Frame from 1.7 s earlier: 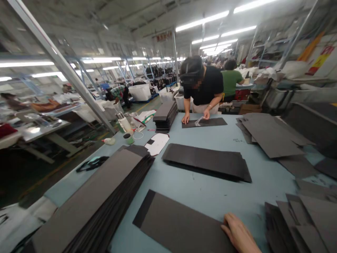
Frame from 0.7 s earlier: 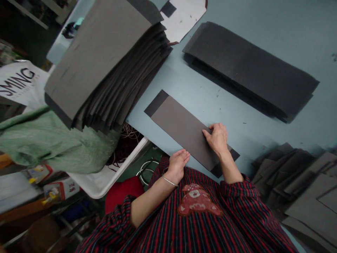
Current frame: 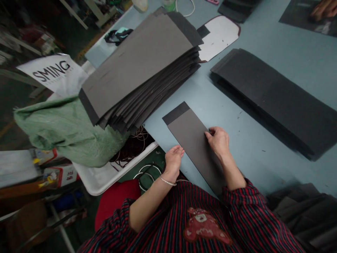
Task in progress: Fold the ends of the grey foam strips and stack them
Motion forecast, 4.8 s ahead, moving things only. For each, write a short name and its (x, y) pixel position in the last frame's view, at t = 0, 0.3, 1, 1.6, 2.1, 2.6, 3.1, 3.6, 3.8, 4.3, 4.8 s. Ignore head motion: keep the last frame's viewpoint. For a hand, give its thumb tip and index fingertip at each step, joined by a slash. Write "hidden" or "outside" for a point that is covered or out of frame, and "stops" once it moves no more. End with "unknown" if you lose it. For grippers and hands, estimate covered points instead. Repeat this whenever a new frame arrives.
grey foam strip with black ends: (199, 149) (198, 152) (195, 150) (193, 148) (192, 141) (198, 139) (203, 147) (203, 151) (205, 153) (202, 152) (201, 149)
left hand: (182, 148)/(181, 147) (179, 147)/(179, 145) (170, 128)/(168, 129) (170, 128)/(166, 128) (177, 124)/(179, 118) (186, 126)/(186, 114) (191, 129)/(189, 116) (200, 132)/(199, 117) (199, 131)/(197, 116) (208, 147)/(211, 130) (203, 140)/(204, 122)
right hand: (207, 133)/(210, 131) (206, 132)/(209, 134) (192, 116)/(196, 118) (194, 115)/(195, 119) (194, 115)/(194, 111) (192, 112)/(191, 113) (193, 139)/(202, 129) (204, 154)/(220, 147) (223, 176)/(243, 175) (222, 174)/(237, 169) (229, 182)/(245, 179)

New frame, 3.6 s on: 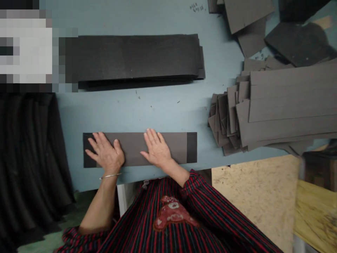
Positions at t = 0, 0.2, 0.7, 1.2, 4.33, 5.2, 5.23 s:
grey foam strip with black ends: (140, 149) (142, 149) (140, 151) (137, 150) outside hidden hidden
long black strip: (132, 58) (132, 58) (132, 58) (132, 58) (149, 65) (143, 149) (140, 148)
left hand: (117, 141)/(100, 132) (116, 141)/(98, 133) (135, 145)/(122, 131) (124, 146)/(107, 133) (42, 138)/(73, 140) unknown
right hand: (142, 151)/(146, 133) (171, 147)/(179, 132) (169, 147)/(173, 133) (177, 147)/(182, 134) (97, 73)/(98, 71) (173, 139)/(173, 134) (190, 132)/(190, 125)

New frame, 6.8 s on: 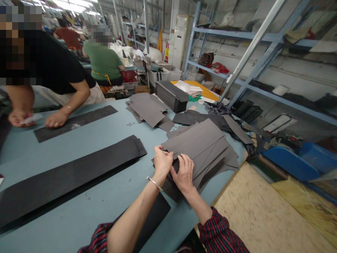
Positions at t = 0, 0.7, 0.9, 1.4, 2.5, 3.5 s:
grey foam strip: (193, 139) (191, 141) (191, 140) (191, 142) (165, 153) outside
left hand: (171, 151)/(162, 146) (168, 158)/(161, 154) unknown
right hand: (173, 165)/(178, 156) (173, 169)/(175, 165) (179, 163)/(180, 161) (214, 140)/(213, 140) (179, 170)/(179, 160) (140, 217)/(141, 213)

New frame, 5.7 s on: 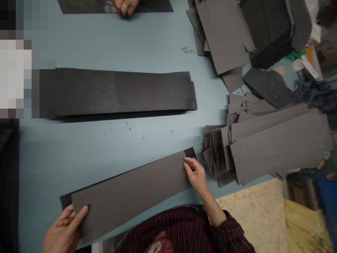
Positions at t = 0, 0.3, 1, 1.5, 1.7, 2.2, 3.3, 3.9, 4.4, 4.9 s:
long black strip: (133, 188) (133, 188) (133, 188) (133, 188) (133, 188) (133, 188) (133, 188) (133, 188) (118, 188) (129, 191)
grey foam strip: (134, 193) (135, 194) (141, 189) (142, 189) (144, 188) (145, 186) (146, 185) (144, 188) (120, 186) (128, 188)
left hand: (92, 204)/(86, 201) (95, 207)/(86, 200) (85, 207)/(85, 199) (84, 203)/(86, 197) (84, 203)/(85, 198) (85, 201)/(84, 200) (78, 200)/(82, 203) (80, 200)/(82, 202) (127, 187)/(123, 181) (170, 183)/(172, 176)
right hand: (186, 164)/(184, 160) (186, 164)/(184, 159) (183, 164)/(184, 158) (182, 164)/(185, 157) (182, 164)/(185, 157) (181, 164)/(184, 157) (180, 164)/(184, 157) (182, 164)/(184, 157) (180, 161)/(174, 156) (189, 168)/(181, 166)

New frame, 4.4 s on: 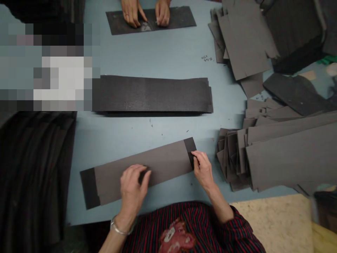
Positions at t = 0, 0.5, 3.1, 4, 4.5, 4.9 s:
long black strip: (143, 172) (150, 176) (148, 170) (149, 171) (147, 168) (145, 169)
grey foam strip: (143, 172) (149, 175) (148, 168) (148, 170) (147, 167) (149, 166)
left hand: (148, 174)/(145, 169) (184, 178)/(186, 172) (187, 164)/(191, 155) (185, 175)/(186, 170) (186, 176)/(186, 169) (142, 197)/(142, 194)
right hand: (195, 158)/(189, 153) (202, 167)/(195, 164) unknown

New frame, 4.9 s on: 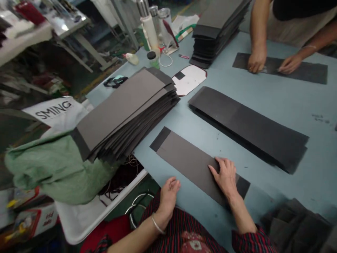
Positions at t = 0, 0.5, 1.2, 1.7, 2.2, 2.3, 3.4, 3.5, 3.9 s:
long black strip: (196, 165) (188, 180) (185, 177) (179, 174) (180, 173) stops
grey foam strip: (196, 165) (188, 180) (185, 177) (179, 174) (180, 174) stops
left hand: (179, 181)/(177, 179) (163, 161)/(163, 161) unknown
right hand: (210, 167)/(215, 160) (189, 152)/(194, 146) (180, 142)/(186, 142) (178, 140)/(184, 139) (167, 145)/(179, 133) stops

